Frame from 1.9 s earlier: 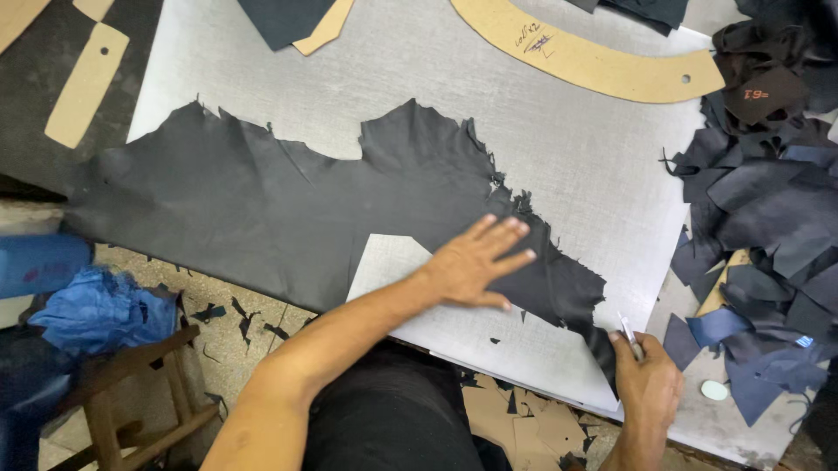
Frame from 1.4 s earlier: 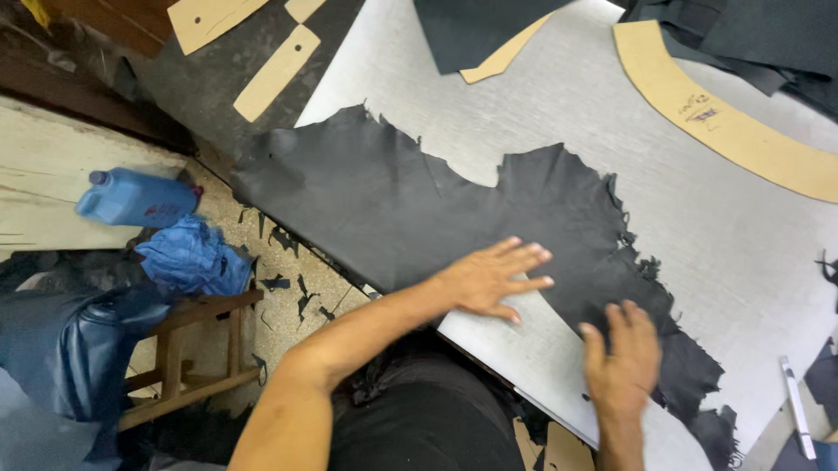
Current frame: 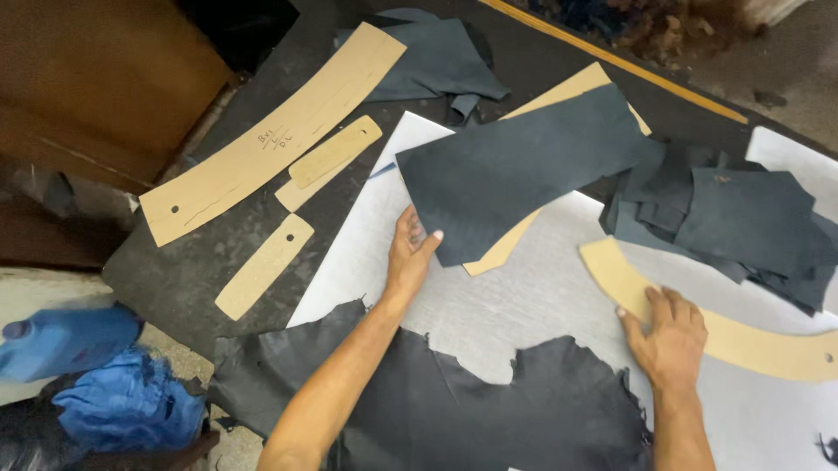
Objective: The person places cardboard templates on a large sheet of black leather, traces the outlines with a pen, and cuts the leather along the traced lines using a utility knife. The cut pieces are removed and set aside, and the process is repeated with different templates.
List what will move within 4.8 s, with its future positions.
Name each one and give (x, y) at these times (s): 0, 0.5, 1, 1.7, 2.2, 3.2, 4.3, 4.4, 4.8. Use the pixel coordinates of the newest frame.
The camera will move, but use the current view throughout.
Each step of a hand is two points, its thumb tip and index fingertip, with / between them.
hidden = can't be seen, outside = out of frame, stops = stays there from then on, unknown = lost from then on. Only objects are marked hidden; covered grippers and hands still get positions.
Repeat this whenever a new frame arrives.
curved cardboard template: (700, 334) (690, 333) (687, 334) (639, 328) (719, 387) outside outside outside outside
large black leather sheet: (452, 412) (452, 412) (452, 412) (452, 412) (452, 412) (428, 458) outside outside outside
curved black leather strip with chalk cross: (463, 107) (466, 98) (433, 80) (412, 365) hidden hidden (566, 247) stops
left hand: (436, 232)/(410, 206) (461, 93)/(445, 89) (411, 58)/(414, 55) (467, 296)/(452, 291) (455, 331)/(465, 297) outside (552, 468)/(566, 422) (553, 460)/(562, 410) (561, 462)/(570, 398)
right hand: (621, 313)/(649, 289) (610, 324)/(640, 297) (601, 316)/(631, 293) (601, 336)/(614, 302) (731, 410)/(733, 405) outside outside outside outside

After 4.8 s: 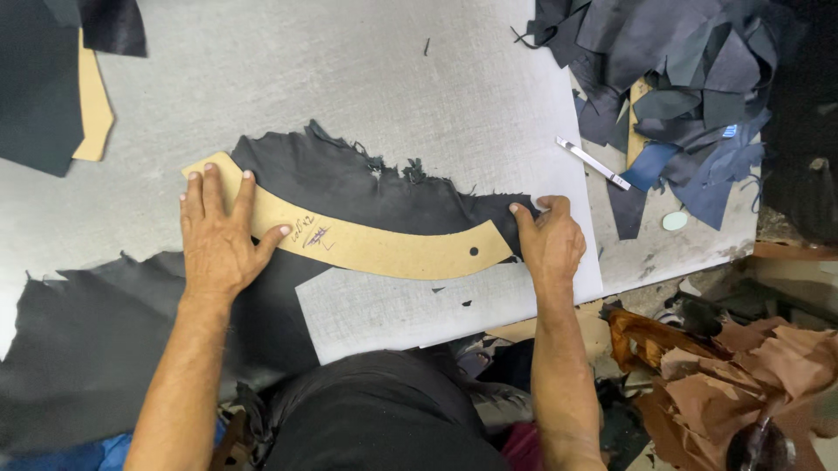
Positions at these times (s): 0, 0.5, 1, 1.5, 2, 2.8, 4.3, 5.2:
curved cardboard template: (343, 245) (331, 238) (330, 232) (339, 235) (372, 230) (374, 240) (361, 240) (341, 246)
large black leather sheet: (249, 294) (173, 289) (182, 267) (230, 279) (298, 268) (150, 345) (150, 345) (80, 311)
left hand: (287, 228)/(244, 173) (298, 181)/(237, 138) (296, 173)/(246, 133) (359, 224)/(318, 169) (512, 300)/(503, 232) (326, 217)/(277, 171) (286, 241)/(237, 199) (198, 196)/(184, 188)
right hand: (516, 210)/(542, 204) (519, 205)/(531, 214) (577, 212)/(581, 228) (532, 219)/(549, 217) (544, 220)/(553, 229) (469, 259)/(495, 232) (469, 252)/(496, 216) (226, 238)/(211, 207)

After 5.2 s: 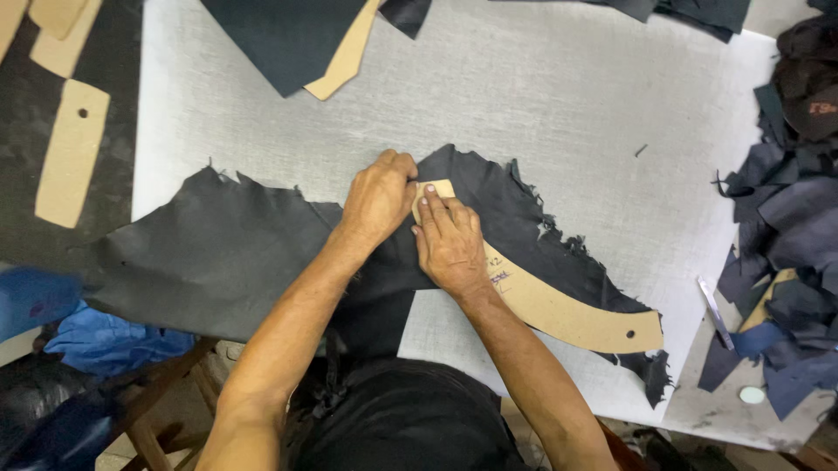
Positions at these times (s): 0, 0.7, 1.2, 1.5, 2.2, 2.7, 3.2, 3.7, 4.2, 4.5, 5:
curved cardboard template: (524, 296) (519, 301) (503, 294) (527, 300) (524, 288) (517, 303) (516, 271) (523, 276) (508, 269) (510, 275) (500, 271)
large black leather sheet: (343, 262) (324, 259) (319, 260) (340, 259) (337, 262) (334, 241) stops
left hand: (415, 182)/(409, 169) (407, 182)/(398, 178) (401, 171)/(388, 172) (412, 173)/(399, 168) (389, 162)/(382, 151) (409, 221)/(414, 196) (470, 252)/(433, 181) (472, 256)/(442, 183) (455, 235)/(422, 164) (454, 239)/(420, 166) (452, 247)/(418, 166)
right hand: (417, 229)/(424, 198) (411, 230)/(417, 200) (411, 236)/(414, 207) (414, 228)/(419, 199) (414, 224)/(418, 195) (418, 222)/(421, 195) (580, 337)/(595, 322) (582, 343)/(619, 328) (567, 330)/(603, 315) (565, 334)/(601, 320) (562, 336)/(599, 320)

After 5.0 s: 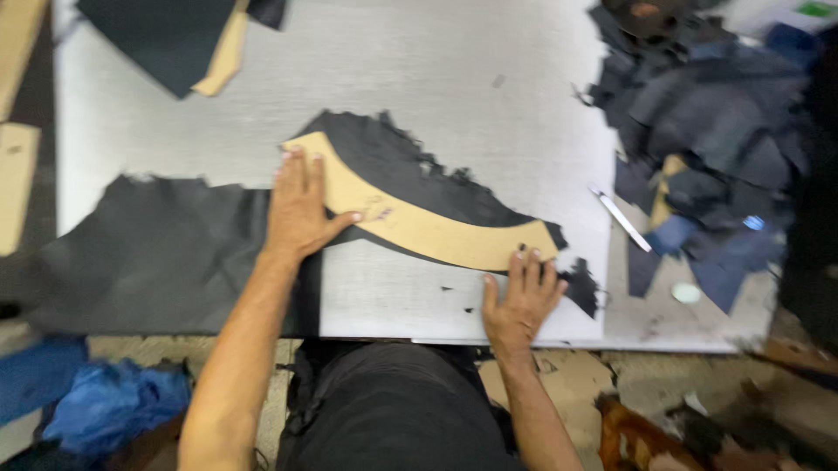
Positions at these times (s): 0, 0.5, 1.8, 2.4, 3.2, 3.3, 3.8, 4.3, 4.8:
silver utility knife: (621, 218) (621, 218) (295, 135) (332, 144) (476, 217) (484, 219) (523, 226) (573, 225) (593, 291)
left hand: (361, 215)/(311, 151) (373, 217)/(322, 153) (357, 208)/(322, 159) (363, 210)/(325, 160) (358, 217)/(300, 153) (362, 217)/(307, 156) (495, 310)/(503, 256) (529, 293)/(543, 243) (520, 302)/(550, 248)
right hand: (488, 278)/(517, 255) (499, 277)/(529, 252) (325, 141)/(303, 132) (354, 157)/(347, 141) (494, 235)/(474, 210) (511, 240)/(493, 216) (549, 249)/(527, 223) (590, 245)/(583, 225) (602, 309)/(601, 290)

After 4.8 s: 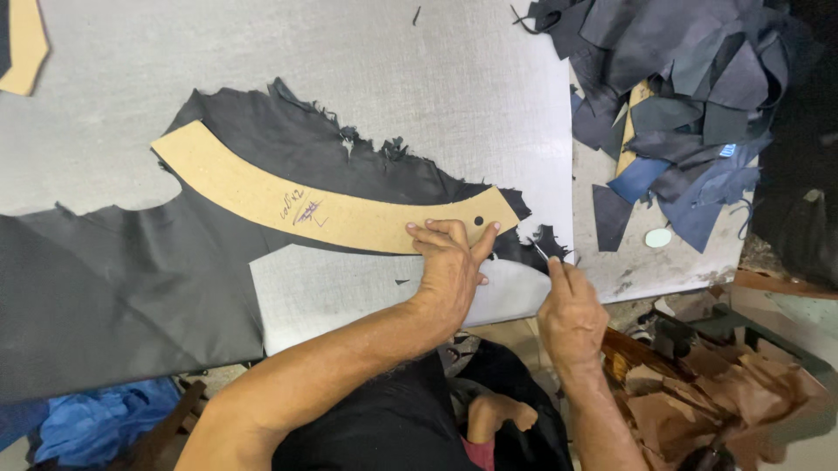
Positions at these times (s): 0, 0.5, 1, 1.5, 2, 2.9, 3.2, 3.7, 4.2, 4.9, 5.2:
curved cardboard template: (330, 218) (330, 218) (330, 218) (330, 218) (330, 218) (311, 195) (246, 204) outside stops
silver utility knife: (546, 256) (364, 255) (35, 189) (70, 194) (229, 261) (543, 195) (505, 159) (413, 202) (255, 276) stops
curved black leather strip with chalk cross: outside outside outside outside outside outside outside outside outside outside (311, 251)
curved black leather strip: hidden hidden hidden hidden hidden hidden hidden (254, 182) (146, 286) outside outside
left hand: (466, 281)/(493, 215) (330, 216)/(338, 215) (200, 168)/(249, 177) (221, 171)/(262, 192) (381, 241)/(389, 218) (335, 208)/(401, 214) (275, 229)/(310, 170) (127, 190)/(72, 126) (165, 301)/(167, 274) (182, 91)/(187, 86) (162, 339)/(164, 333)
right hand: (556, 274)/(555, 252) (475, 267)/(469, 244) (181, 209)/(174, 180) (224, 239)/(211, 204) (325, 270)/(311, 244) (579, 202)/(548, 188) (535, 169)/(528, 149) (476, 134)/(490, 126) (403, 136)/(414, 108) (296, 197)/(300, 159) (406, 169)/(371, 135)

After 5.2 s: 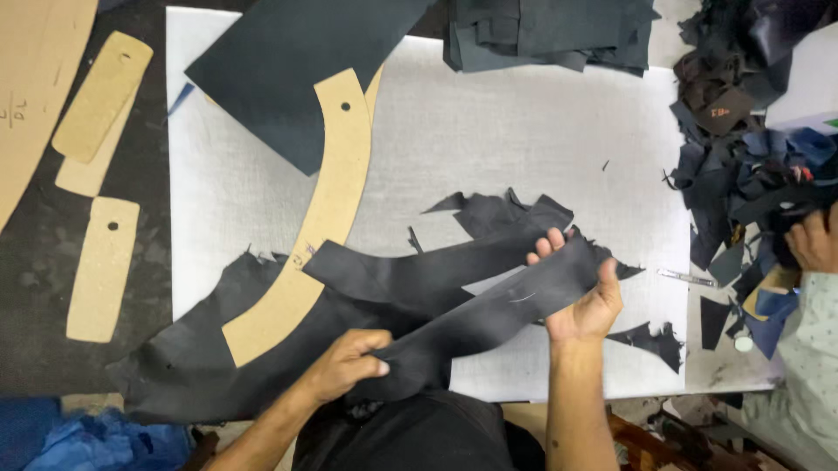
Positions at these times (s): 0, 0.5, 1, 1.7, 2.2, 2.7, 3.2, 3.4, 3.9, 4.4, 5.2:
curved cardboard template: (327, 229) (327, 229) (327, 229) (327, 229) (327, 229) (327, 229) (327, 229) (327, 229) (327, 229) (387, 71) (636, 272)
curved black leather strip with chalk cross: (491, 314) (428, 294) (419, 289) (412, 284) (407, 282) (403, 279) (422, 256) (440, 238) (535, 49) outside outside
curved black leather strip: (432, 271) (432, 271) (444, 251) (440, 349) (421, 332) (468, 312) (560, 233) (718, 145) outside outside outside
left hand: (385, 367)/(378, 363) (308, 311)/(285, 294) (279, 227)/(259, 215) (259, 301)/(252, 288) (289, 297)/(264, 289) (315, 298)/(296, 283) (442, 269)/(407, 236) (497, 202)/(507, 175) outside (323, 92)/(308, 62) (506, 384)/(525, 349)
right hand: (609, 262)/(571, 237) (540, 254)/(553, 239) (506, 185)/(509, 179) (548, 218)/(547, 211) (519, 236)/(528, 220) (512, 236)/(518, 229) (517, 220)/(518, 211) (566, 180)/(569, 172) (580, 167)/(582, 166) (573, 169)/(575, 167) (514, 389)/(524, 368)

